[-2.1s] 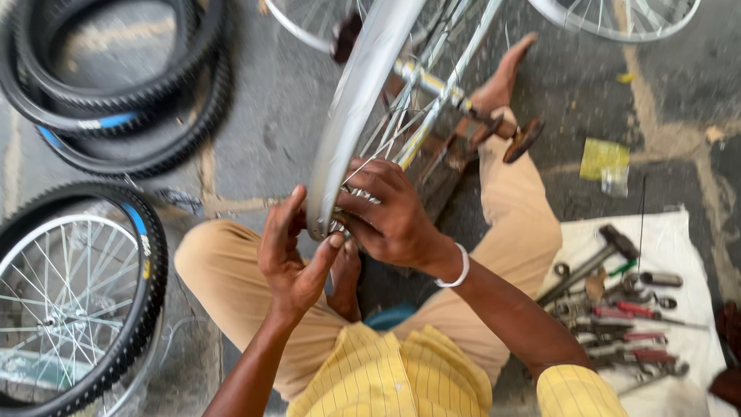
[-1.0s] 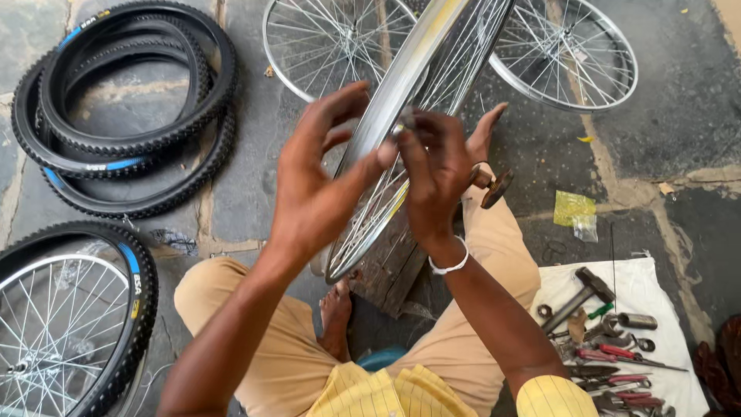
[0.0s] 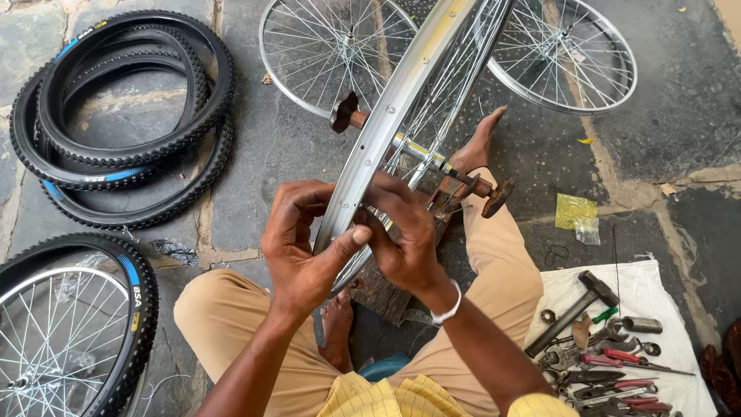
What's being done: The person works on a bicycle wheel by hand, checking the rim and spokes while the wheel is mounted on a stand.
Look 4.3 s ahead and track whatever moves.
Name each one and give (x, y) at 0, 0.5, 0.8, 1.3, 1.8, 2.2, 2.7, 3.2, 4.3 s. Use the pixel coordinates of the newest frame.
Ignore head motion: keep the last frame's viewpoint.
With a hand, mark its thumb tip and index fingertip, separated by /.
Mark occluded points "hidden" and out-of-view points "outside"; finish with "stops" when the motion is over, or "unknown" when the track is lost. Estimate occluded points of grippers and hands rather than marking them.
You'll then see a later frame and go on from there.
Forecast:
silver spoked bicycle wheel: (408, 116) (411, 113) (405, 116) (413, 116) (408, 111) (394, 141) (390, 163) (407, 183) (403, 183)
small round metal spoke key: (373, 213) (375, 214) (376, 215) (377, 215) (394, 139) (421, 251) (413, 280) (408, 284) (382, 256)
left hand: (366, 231)/(339, 191) (364, 234)/(337, 193) (363, 235)/(337, 201) (368, 233)/(337, 189) (380, 184)/(340, 116) (284, 227)/(300, 232) (349, 226)/(349, 230) (360, 237)/(358, 237) (364, 238)/(359, 232)
right hand: (360, 213)/(357, 190) (365, 218)/(364, 196) (364, 194)/(351, 187) (345, 222)/(365, 185) (395, 152)/(391, 143) (418, 255)/(420, 254) (410, 282)/(414, 283) (407, 283)/(411, 286) (378, 262)/(381, 258)

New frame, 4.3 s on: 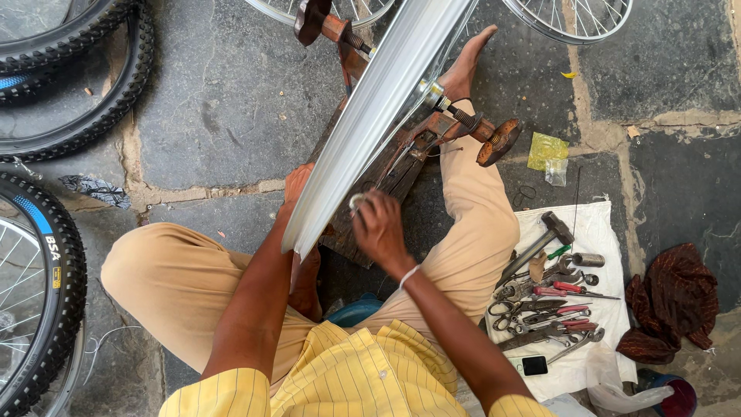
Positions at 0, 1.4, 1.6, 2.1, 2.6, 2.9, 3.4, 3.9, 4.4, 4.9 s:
silver spoked bicycle wheel: (376, 110) (381, 111) (381, 110) (380, 112) (377, 110) (374, 111) (371, 115) (400, 88) (454, 98) (482, 111)
small round metal spoke key: (358, 203) (336, 238) (331, 246) (333, 242) (319, 274) (332, 246) (352, 240) (339, 239) (389, 238) (399, 255)
left hand: (330, 175)/(324, 169) (326, 174)/(321, 181) (327, 177)/(326, 185) (328, 174)/(324, 181) (328, 175)/(329, 168) (311, 169)/(322, 165) (322, 171)/(323, 173) (340, 279)/(310, 238) (385, 281)/(356, 235) (409, 277)/(386, 208)
right hand: (354, 211)/(356, 204) (325, 239)/(338, 237) (319, 243)/(335, 242) (320, 238)/(336, 238) (307, 265)/(326, 269) (321, 244)/(334, 244) (342, 252)/(347, 244) (344, 246)/(343, 215) (367, 240)/(370, 201) (381, 265)/(405, 216)

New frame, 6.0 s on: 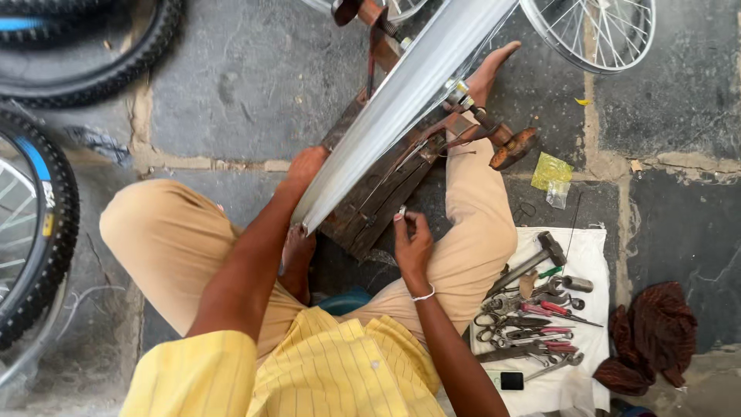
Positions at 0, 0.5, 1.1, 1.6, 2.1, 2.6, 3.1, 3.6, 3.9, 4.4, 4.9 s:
silver spoked bicycle wheel: (405, 102) (439, 108) (421, 103) (423, 104) (426, 106) (408, 103) (405, 113) (401, 108) (410, 89) (459, 91) (480, 98)
small round metal spoke key: (402, 212) (386, 212) (322, 243) (322, 244) (333, 239) (319, 249) (322, 241) (340, 230) (349, 203) (383, 205) (400, 191)
left hand: (332, 159)/(330, 157) (351, 167)/(337, 166) (351, 168)/(335, 169) (352, 168)/(336, 171) (352, 168)/(336, 171) (339, 163)/(334, 163) (330, 153)/(332, 161) (329, 160)/(330, 159) (308, 170)/(302, 204) (349, 211)/(340, 202) (371, 185)/(362, 171)
right hand: (398, 216)/(402, 216) (383, 216)/(388, 213) (304, 246)/(320, 236) (304, 231)/(312, 220) (323, 226)/(327, 218) (293, 230)/(325, 249) (315, 233)/(327, 232) (326, 233)/(335, 224) (353, 215)/(355, 189) (371, 230)/(365, 190) (390, 178)/(419, 177)

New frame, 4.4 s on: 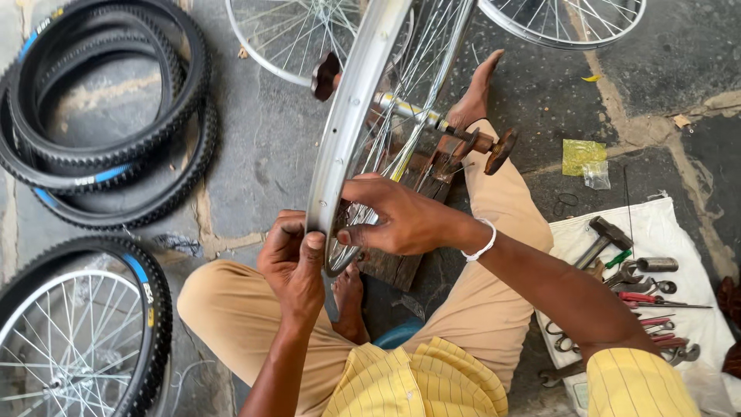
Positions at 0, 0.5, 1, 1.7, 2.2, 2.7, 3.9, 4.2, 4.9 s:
silver spoked bicycle wheel: (382, 110) (393, 111) (383, 118) (357, 135) (353, 138) (351, 136) (377, 97) stops
small round metal spoke key: (345, 220) (345, 203) (367, 124) (377, 208) (377, 207) (377, 207) (344, 207) (344, 210) (352, 209)
left hand: (317, 231)/(316, 227) (319, 204)/(318, 195) (329, 136)/(315, 99) (305, 239)/(312, 234) (325, 248)/(331, 240) (350, 246)/(337, 229) (337, 238)/(312, 206) (336, 237)/(314, 208) (337, 232)/(300, 178)
right hand: (339, 243)/(325, 211) (338, 195)/(352, 187) (382, 141)/(390, 122) (374, 217)/(377, 209) (375, 215)/(378, 208) (375, 215)/(377, 208) (334, 226)/(310, 189) (328, 220)/(308, 187) (323, 196)/(336, 174)

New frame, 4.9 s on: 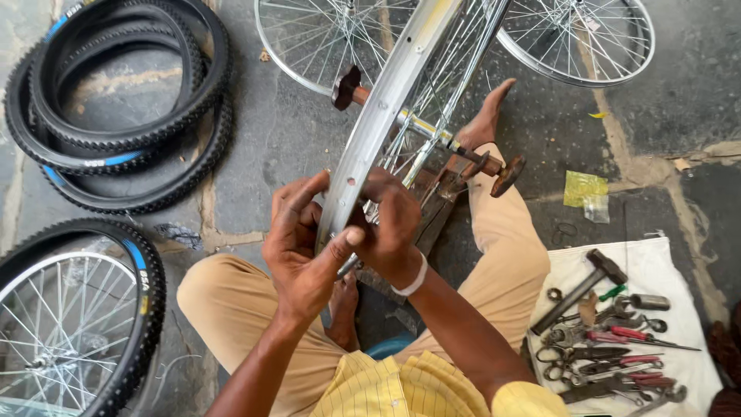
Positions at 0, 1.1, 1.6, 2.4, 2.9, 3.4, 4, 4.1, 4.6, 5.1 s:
silver spoked bicycle wheel: (408, 110) (409, 110) (398, 125) (370, 158) (367, 163) (367, 159) (371, 156) (370, 153) (363, 165) (369, 159)
small round metal spoke key: (370, 213) (376, 204) (380, 215) (383, 221) stops
left hand: (355, 233)/(323, 180) (364, 225)/(338, 185) (380, 174)/(335, 102) (327, 257)/(329, 251) (347, 258)/(346, 255) (353, 253)/(349, 251) (340, 234)/(312, 206) (346, 222)/(316, 193) (348, 263)/(337, 252) (318, 265)/(305, 245)
right hand: (344, 199)/(358, 179) (344, 199)/(365, 174) (396, 158)/(399, 139) (381, 232)/(383, 223) stops

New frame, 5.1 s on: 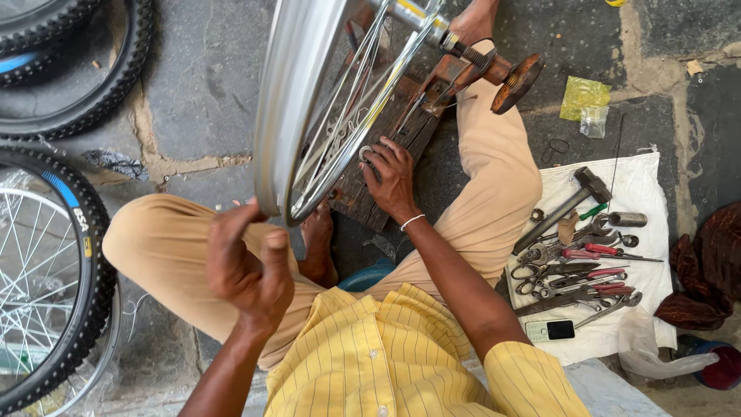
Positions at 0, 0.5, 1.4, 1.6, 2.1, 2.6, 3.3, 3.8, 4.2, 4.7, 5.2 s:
silver spoked bicycle wheel: (336, 83) (359, 51) (404, 28) (381, 70) (349, 78) (357, 87) (350, 88) (351, 84) (348, 88) (342, 82) (363, 59)
small round metal spoke key: (365, 153) (318, 194) (347, 201) (395, 62) (369, 153) (373, 148) (375, 149) (375, 150) (375, 149) (372, 146) (327, 195)
left hand: (279, 236)/(258, 210) (307, 235)/(249, 175) (340, 211)/(300, 123) (360, 162)/(248, 17) (237, 182)/(251, 176) (332, 212)/(328, 208) (329, 209)/(326, 210) (342, 173)/(270, 121) (326, 216)/(315, 209) (314, 218)/(306, 213) (315, 232)/(283, 193)
right hand: (363, 165)/(366, 155) (310, 209)/(298, 190) (313, 199)/(327, 145) (394, 96)/(397, 58) (368, 164)/(369, 153) (373, 158)/(372, 148) (375, 159)/(375, 150) (375, 160)/(375, 150) (374, 159)/(374, 149) (370, 156)/(371, 145) (321, 212)/(310, 200)

